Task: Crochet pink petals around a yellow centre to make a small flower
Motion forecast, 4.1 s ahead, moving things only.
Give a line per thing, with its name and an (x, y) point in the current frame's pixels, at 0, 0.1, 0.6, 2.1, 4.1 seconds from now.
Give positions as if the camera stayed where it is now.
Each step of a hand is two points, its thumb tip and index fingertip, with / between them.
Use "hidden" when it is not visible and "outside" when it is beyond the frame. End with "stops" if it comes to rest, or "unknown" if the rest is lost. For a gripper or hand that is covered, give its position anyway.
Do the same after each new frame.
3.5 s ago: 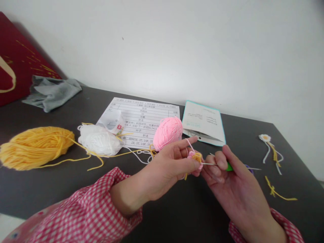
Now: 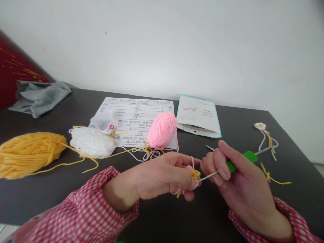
green-handled crochet hook: (236, 164) (230, 161) (251, 175) (221, 159) (232, 209)
pink and yellow crochet flower: (194, 176) (193, 172) (190, 168) (189, 152) (194, 187)
left hand: (214, 189)/(211, 183) (211, 182)/(214, 174) (198, 177)/(201, 166) (204, 162)/(191, 125) (203, 204)/(202, 184)
right hand: (218, 142)/(228, 180) (214, 141)/(225, 174) (243, 151)/(226, 187) (213, 138)/(216, 161) unknown

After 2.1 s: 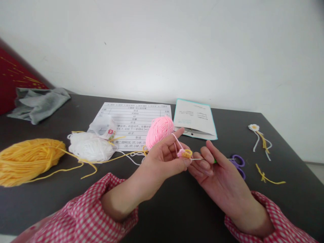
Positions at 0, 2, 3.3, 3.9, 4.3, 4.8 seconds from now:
green-handled crochet hook: (215, 161) (224, 208) (224, 210) (279, 210) (269, 198) (246, 173)
pink and yellow crochet flower: (185, 155) (191, 189) (191, 191) (191, 190) (193, 193) (193, 187)
left hand: (199, 165)/(187, 129) (199, 205)/(199, 186) (195, 203)/(204, 186) (198, 204)/(207, 190) (200, 208)/(210, 202) (203, 202)/(217, 196)

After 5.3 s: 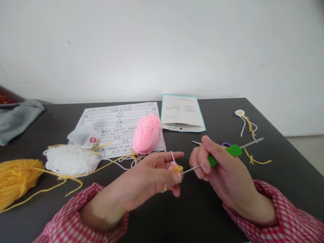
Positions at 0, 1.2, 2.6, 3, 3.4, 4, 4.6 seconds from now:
green-handled crochet hook: (223, 156) (210, 153) (273, 224) (271, 233) (243, 182) (239, 172) (261, 203)
pink and yellow crochet flower: (175, 170) (172, 164) (179, 183) (178, 182) (178, 180) (179, 184) (180, 185)
left hand: (186, 176)/(186, 155) (187, 171)/(170, 139) (184, 197)/(193, 173) (184, 198)/(194, 173) (184, 192)/(195, 173) (186, 197)/(199, 184) (183, 199)/(197, 181)
right hand: (203, 136)/(208, 173) (196, 135)/(201, 163) (232, 214)/(223, 233) (225, 220)/(212, 237) (212, 158)/(218, 207) (210, 150)/(219, 201) (225, 186)/(225, 231)

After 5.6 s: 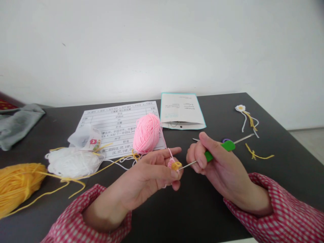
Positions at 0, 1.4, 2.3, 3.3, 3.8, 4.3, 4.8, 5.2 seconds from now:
green-handled crochet hook: (218, 151) (246, 163) (222, 186) (221, 172) (218, 170) (228, 177) (236, 196) (233, 195)
pink and yellow crochet flower: (175, 166) (175, 170) (174, 164) (177, 163) (178, 165) (172, 159) (168, 156) (168, 157)
left hand: (183, 174)/(186, 153) (184, 178)/(187, 153) (189, 168)/(177, 139) (190, 162)/(178, 137) (188, 168)/(180, 138) (184, 158)/(175, 135) (178, 153)/(169, 133) (180, 156)/(171, 133)
right hand: (201, 133)/(204, 170) (226, 138)/(224, 189) (183, 169)/(190, 179) (185, 165)/(196, 172) (184, 167)/(195, 171) (205, 159)/(196, 169) (208, 183)/(197, 187) (203, 180)/(194, 185)

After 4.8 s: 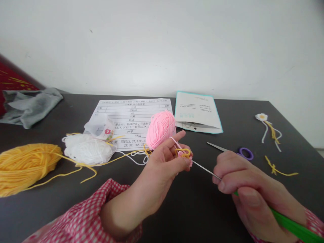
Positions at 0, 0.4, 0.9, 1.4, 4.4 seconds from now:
green-handled crochet hook: (273, 214) (267, 212) (265, 210) (257, 219) hidden
left hand: (201, 156)/(186, 133) (203, 159)/(187, 134) (202, 158)/(187, 134) (201, 163)/(185, 133) unknown
right hand: (235, 193)/(219, 195) (227, 189)/(216, 193) (226, 186)/(217, 192) (215, 188)/(208, 195) unknown

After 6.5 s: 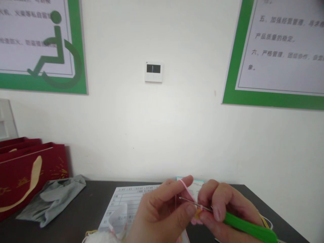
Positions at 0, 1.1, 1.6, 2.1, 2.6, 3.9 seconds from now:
green-handled crochet hook: hidden (253, 231) (200, 210) (231, 221) (280, 237) (228, 229)
pink and yellow crochet flower: (197, 214) (191, 205) (190, 204) (192, 221) (196, 236) (194, 227)
left hand: (198, 205)/(191, 180) (196, 198)/(182, 169) (193, 197)/(173, 163) (200, 220)/(193, 184) (198, 238)/(207, 200) (202, 228)/(201, 193)

